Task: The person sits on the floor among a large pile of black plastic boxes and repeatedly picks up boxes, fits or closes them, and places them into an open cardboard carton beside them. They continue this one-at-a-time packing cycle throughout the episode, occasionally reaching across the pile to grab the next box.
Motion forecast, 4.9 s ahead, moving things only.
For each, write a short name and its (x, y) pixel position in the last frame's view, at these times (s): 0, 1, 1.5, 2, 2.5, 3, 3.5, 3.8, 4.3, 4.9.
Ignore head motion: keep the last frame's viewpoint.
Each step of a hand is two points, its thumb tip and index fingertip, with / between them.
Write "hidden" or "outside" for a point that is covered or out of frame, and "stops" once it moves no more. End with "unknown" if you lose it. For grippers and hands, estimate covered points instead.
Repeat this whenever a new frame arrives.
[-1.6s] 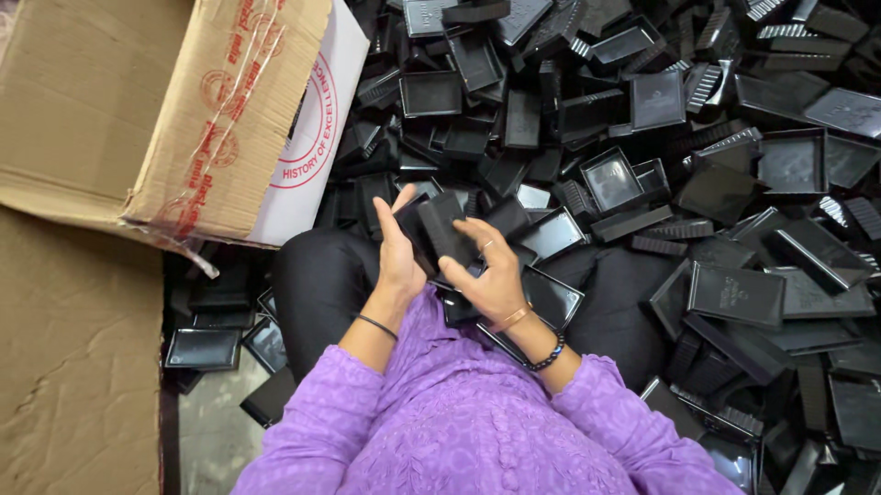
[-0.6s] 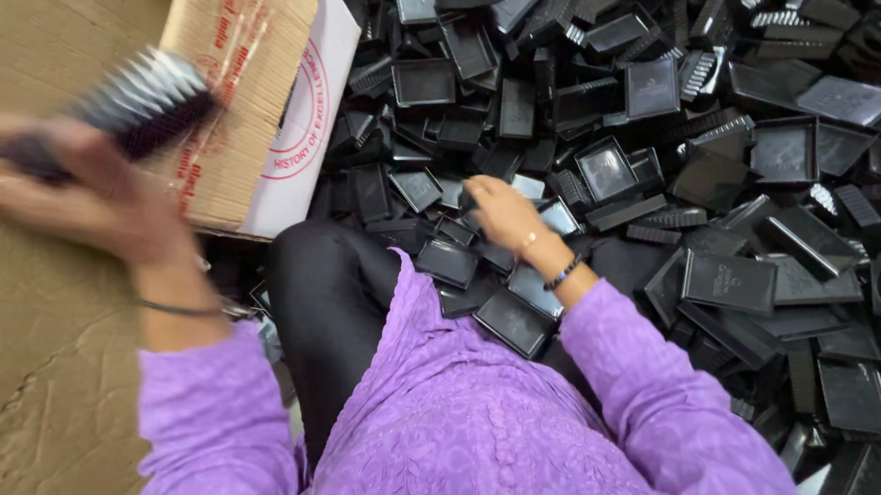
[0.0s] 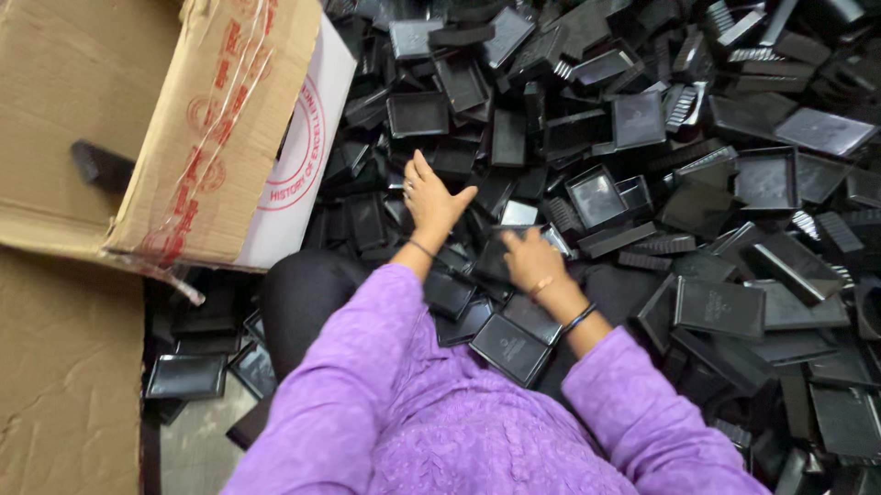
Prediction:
black plastic box: (501, 257) (434, 258) (414, 277) hidden hidden hidden hidden hidden hidden hidden
black plastic box base: hidden hidden hidden hidden hidden (436, 284) (427, 284) (421, 284) (425, 287) (115, 88)
black plastic box lid: hidden hidden hidden hidden (514, 228) (530, 266) (532, 259) (471, 257) (435, 284) (115, 88)
left hand: (471, 183)/(411, 147) (388, 227)/(425, 211) (411, 258)/(405, 237) unknown
right hand: (497, 261)/(498, 234) (436, 284)/(446, 245) (434, 290)/(437, 261) (464, 200)/(477, 191) (518, 226)/(532, 219) (541, 252)/(548, 239) (519, 306)/(529, 259) (466, 284)/(479, 244) (432, 327)/(446, 272) (539, 224)/(538, 221)

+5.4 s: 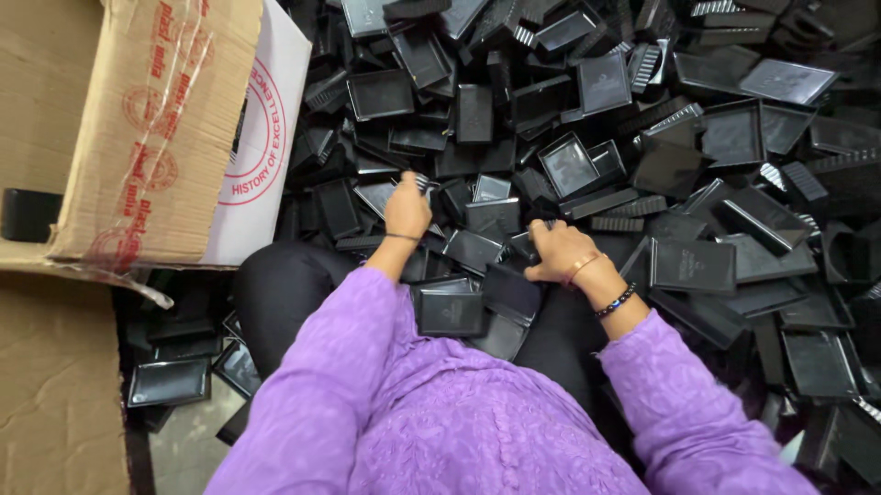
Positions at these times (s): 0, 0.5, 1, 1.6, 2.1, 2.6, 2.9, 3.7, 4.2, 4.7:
black plastic box base: (417, 193) (410, 245) (421, 256) (419, 259) (400, 274) hidden hidden hidden hidden hidden
black plastic box lid: (530, 245) (457, 231) (427, 256) (423, 260) (397, 278) (210, 185) (63, 112) stops
black plastic box base: hidden hidden hidden hidden hidden hidden hidden (388, 256) (412, 259) (408, 260)
black plastic box lid: hidden hidden hidden hidden hidden hidden (484, 239) (432, 238) (424, 252) (417, 255)
left hand: (429, 187)/(417, 168) (379, 203)/(424, 212) (383, 220)/(417, 210) (355, 223)/(410, 209) (401, 261)/(389, 215) unknown
right hand: (528, 275)/(539, 232) (464, 252)/(469, 228) (422, 281)/(434, 242) (424, 294)/(431, 246) (422, 284)/(418, 256) (467, 241)/(476, 218) (494, 225)/(502, 204) (441, 251)/(449, 226) (419, 280)/(429, 241) (417, 290)/(423, 246)

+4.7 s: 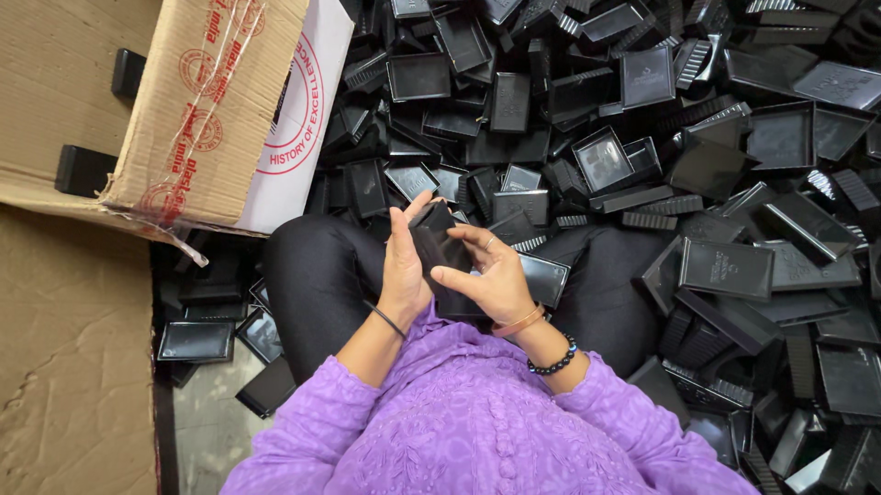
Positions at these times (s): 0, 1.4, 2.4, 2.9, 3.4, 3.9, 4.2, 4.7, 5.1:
black plastic box: hidden (510, 191) (445, 251) (432, 272) hidden hidden hidden hidden hidden
black plastic box lid with logo: (469, 298) (469, 298) (469, 298) (469, 298) (469, 298) (487, 294) (477, 263) (433, 235) (444, 232)
black plastic box base: hidden hidden hidden hidden hidden (506, 234) (508, 242) (447, 235) (456, 232)
left hand: (390, 213)/(429, 193) (439, 247)/(440, 220) (395, 212)/(439, 211) (384, 224)/(422, 236) (123, 33)/(6, 26) (491, 325)/(492, 261) (487, 280)/(475, 228) (406, 212)/(426, 193) (420, 216)/(435, 196)
right hand: (440, 274)/(449, 232) (526, 203)/(524, 184) (441, 269)/(450, 231) (438, 311)/(452, 261) (458, 231)/(473, 219) (521, 252)/(526, 221) (502, 259)/(522, 223) (436, 247)/(445, 213) (444, 251)/(455, 217)

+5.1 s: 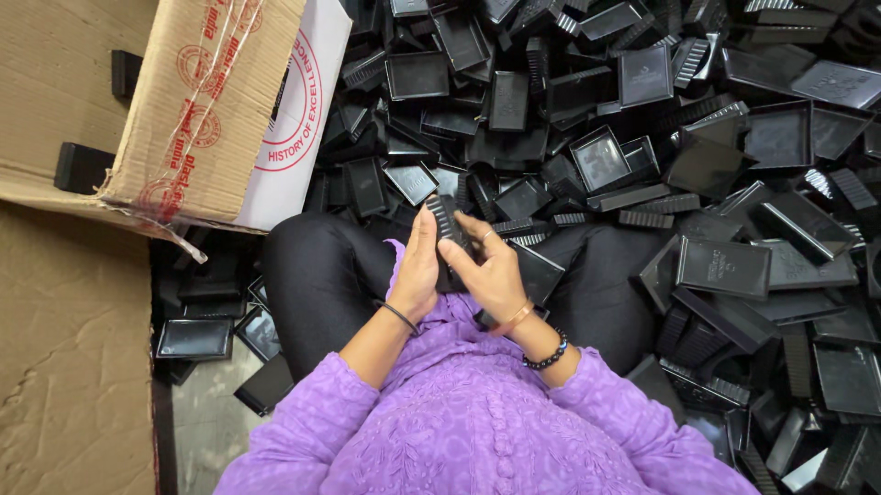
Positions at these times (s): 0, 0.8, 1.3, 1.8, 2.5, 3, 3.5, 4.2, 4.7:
black plastic box lid with logo: (443, 231) (429, 256) (429, 258) (441, 246) (438, 253) (443, 237) hidden hidden hidden
black plastic box base: (456, 231) (429, 256) (429, 258) (434, 251) (432, 256) (443, 237) hidden hidden hidden
black plastic box lid: (537, 272) (537, 272) (537, 272) (537, 272) (537, 272) (537, 272) (525, 272) (536, 252) (467, 237)
left hand: (420, 215)/(435, 195) (412, 227)/(407, 235) (420, 230)/(407, 238) (379, 213)/(420, 195) (391, 216)/(429, 209) (394, 207)/(422, 216) unknown
right hand: (443, 249)/(455, 216) (445, 277)/(445, 251) (452, 274)/(449, 249) (441, 268)/(451, 230) (433, 287)/(444, 246) (444, 277)/(458, 250) (524, 251)/(542, 227) (530, 285)/(539, 246) (455, 250)/(472, 215)

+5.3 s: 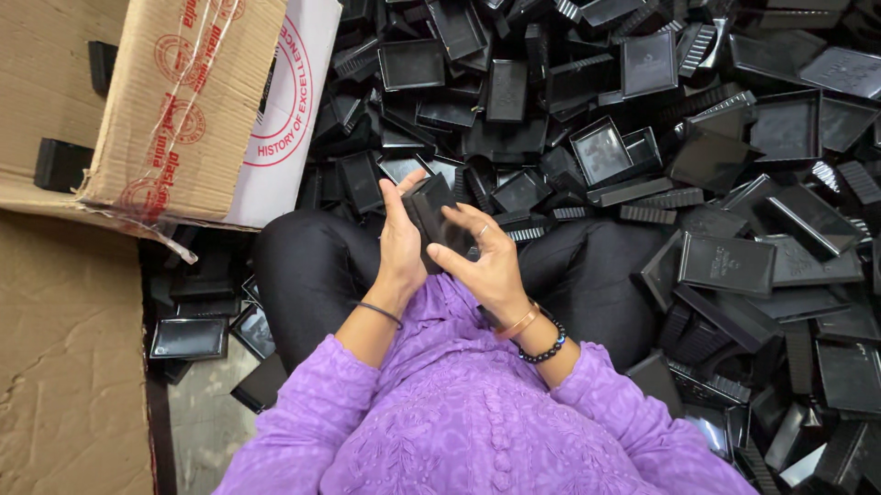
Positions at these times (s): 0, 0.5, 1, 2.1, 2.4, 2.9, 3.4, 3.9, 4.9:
black plastic box lid: (440, 214) (422, 236) hidden hidden hidden hidden hidden hidden hidden
black plastic box base: (432, 220) (422, 236) hidden hidden hidden hidden hidden hidden hidden
black plastic box base: hidden hidden hidden (454, 187) (410, 204) (441, 214) (145, 97) hidden hidden
black plastic box lid: hidden hidden hidden (528, 198) (458, 214) (445, 213) (144, 97) (77, 105) (77, 105)
left hand: (392, 186)/(424, 172) (424, 222)/(423, 174) unknown
right hand: (434, 252)/(446, 212) (451, 248)/(443, 236) (496, 164)/(498, 140) (521, 227)/(541, 198) (455, 238)/(470, 201) (438, 256)/(456, 212) (469, 208)/(479, 193) (455, 233)/(459, 226) (443, 240)/(456, 196)

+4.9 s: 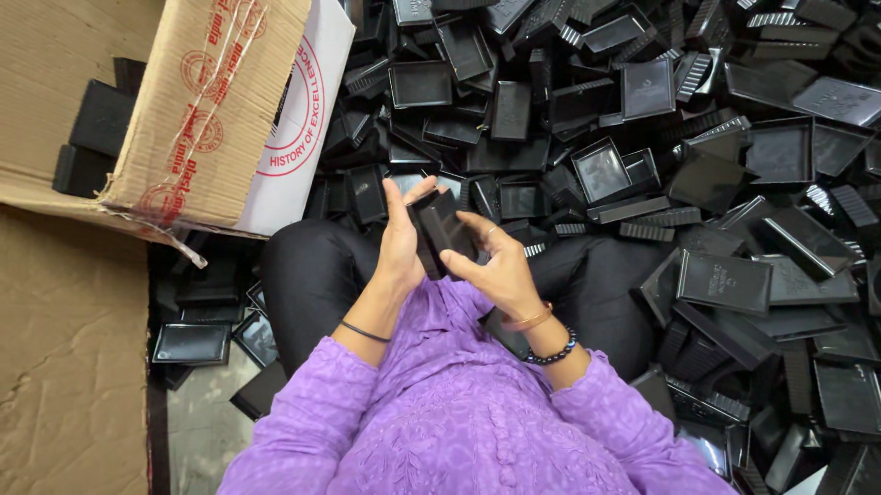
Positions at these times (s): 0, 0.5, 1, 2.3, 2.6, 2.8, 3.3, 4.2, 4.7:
black plastic box: hidden hidden hidden (466, 198) (439, 232) (439, 235) (418, 223) hidden hidden
black plastic box half: hidden hidden hidden hidden hidden hidden hidden (522, 224) (487, 206)
left hand: (389, 188)/(436, 183) (436, 225)/(427, 184) (202, 41)/(95, 5) (460, 204)/(463, 203) (401, 184)/(438, 189) (424, 199)/(432, 187) (426, 219)/(407, 188) (563, 47)/outside (450, 170)/(458, 168)
right hand: (447, 254)/(460, 212) (449, 247)/(452, 222) (413, 240)/(417, 219) (470, 224)/(485, 189) (445, 257)/(451, 221) (439, 265)/(449, 223) (448, 240)/(448, 216) (515, 252)/(537, 215) (476, 233)/(499, 193)

